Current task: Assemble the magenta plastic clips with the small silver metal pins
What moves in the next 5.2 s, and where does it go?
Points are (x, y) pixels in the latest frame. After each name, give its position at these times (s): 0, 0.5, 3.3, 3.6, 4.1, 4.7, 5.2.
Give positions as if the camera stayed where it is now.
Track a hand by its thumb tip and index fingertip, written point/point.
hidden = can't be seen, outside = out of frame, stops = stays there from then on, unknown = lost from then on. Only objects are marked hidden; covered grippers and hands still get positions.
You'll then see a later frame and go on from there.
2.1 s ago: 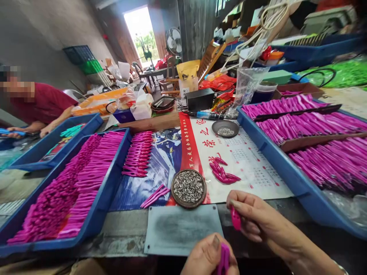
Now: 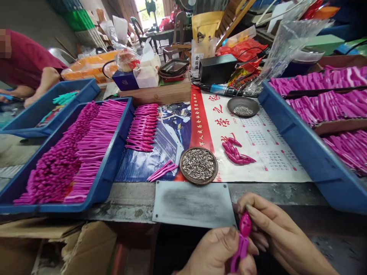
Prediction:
magenta two-armed clip body: (240, 253) (238, 255) (207, 227) (210, 228) (216, 232) (224, 238) (216, 234)
small pointed magenta clip piece: (245, 225) (241, 238) (207, 210) (211, 208) (217, 209) (227, 219) (217, 216)
left hand: (234, 227)/(252, 250) (234, 227)/(251, 248) (200, 206)/(213, 215) (205, 204)/(213, 223) (211, 209)/(217, 223) (220, 221)/(228, 228) (210, 211)/(224, 228)
right hand: (245, 204)/(242, 215) (238, 216)/(238, 232) (204, 190)/(209, 196) (221, 220)/(219, 231) (226, 215)/(226, 230) (226, 226)/(220, 221) (214, 200)/(211, 211)

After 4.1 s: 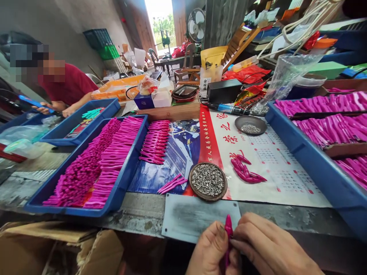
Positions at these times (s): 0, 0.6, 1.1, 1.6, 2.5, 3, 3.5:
magenta two-armed clip body: (228, 251) (236, 259) (228, 254) (214, 248) (228, 256) outside (251, 273)
small pointed magenta clip piece: (228, 227) (239, 238) (229, 234) (215, 229) (229, 231) (244, 246) (252, 255)
small silver metal pin: hidden hidden hidden hidden (235, 244) (249, 260) hidden
left hand: (222, 225)/(229, 243) (232, 239)/(241, 249) (221, 228)/(236, 248) (206, 226)/(224, 241) (220, 224)/(236, 251) (239, 246)/(241, 259) (244, 256)/(251, 271)
right hand: (238, 234)/(239, 251) (238, 245)/(232, 240) (226, 216)/(222, 228) (211, 174)/(209, 179) (243, 247)/(239, 253) (255, 255)/(254, 274) (262, 271)/outside

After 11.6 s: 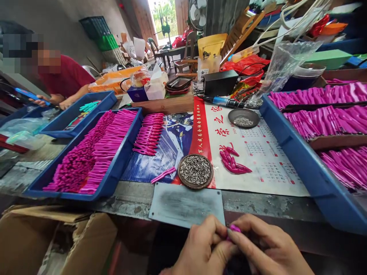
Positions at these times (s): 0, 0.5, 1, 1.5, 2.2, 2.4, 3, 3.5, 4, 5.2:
long magenta clip arm: (232, 231) (228, 249) (222, 235) (218, 197) (220, 197) (227, 220) (235, 236) (221, 237) (217, 238) (209, 237)
long magenta clip arm: (236, 229) (232, 249) (225, 235) (221, 196) (223, 197) (230, 220) (239, 234) (226, 237) (220, 238) (213, 237)
left hand: (241, 242)/(229, 245) (240, 231)/(234, 232) (234, 222)/(223, 217) (230, 207)/(219, 206) (230, 208)/(219, 208) (241, 209)/(229, 206) (229, 204)/(232, 214) (217, 199)/(232, 213) (215, 199)/(224, 209) (206, 212)/(221, 231)
right hand: (228, 230)/(232, 245) (220, 209)/(235, 223) (213, 204)/(226, 214) (217, 198)/(220, 205) (219, 199)/(223, 208) (222, 193)/(232, 203) (226, 197)/(235, 208) (219, 202)/(229, 217) (211, 201)/(222, 212) (228, 173)/(232, 175)

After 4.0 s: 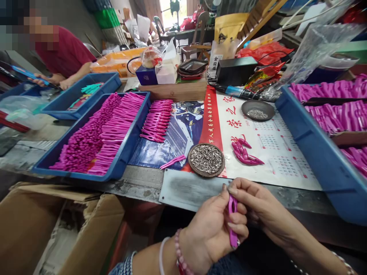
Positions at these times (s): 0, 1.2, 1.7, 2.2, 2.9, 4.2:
long magenta clip arm: (232, 222) (225, 220) (239, 225) (241, 224) (236, 228) (239, 228)
long magenta clip arm: (235, 222) (229, 221) (244, 226) (246, 224) (240, 229) (243, 229)
small pointed magenta clip piece: hidden (248, 160) (253, 202) (252, 202) (241, 212) (246, 211)
left hand: (228, 186)/(239, 196) (223, 197)/(237, 216) (240, 204)/(249, 222) (242, 204)/(251, 221) (239, 204)/(246, 221) (239, 206)/(247, 222)
right hand: (228, 187)/(236, 198) (244, 161)/(246, 164) (254, 194)/(252, 198) (252, 182)/(249, 197) (240, 191)/(236, 205) (243, 187)/(250, 202)

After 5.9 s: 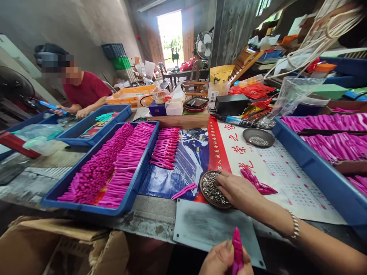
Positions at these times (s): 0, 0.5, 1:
small silver metal pin: hidden (224, 185) (251, 233)
right hand: (221, 186)/(220, 192) (224, 181)/(229, 188) (254, 232)/(259, 246)

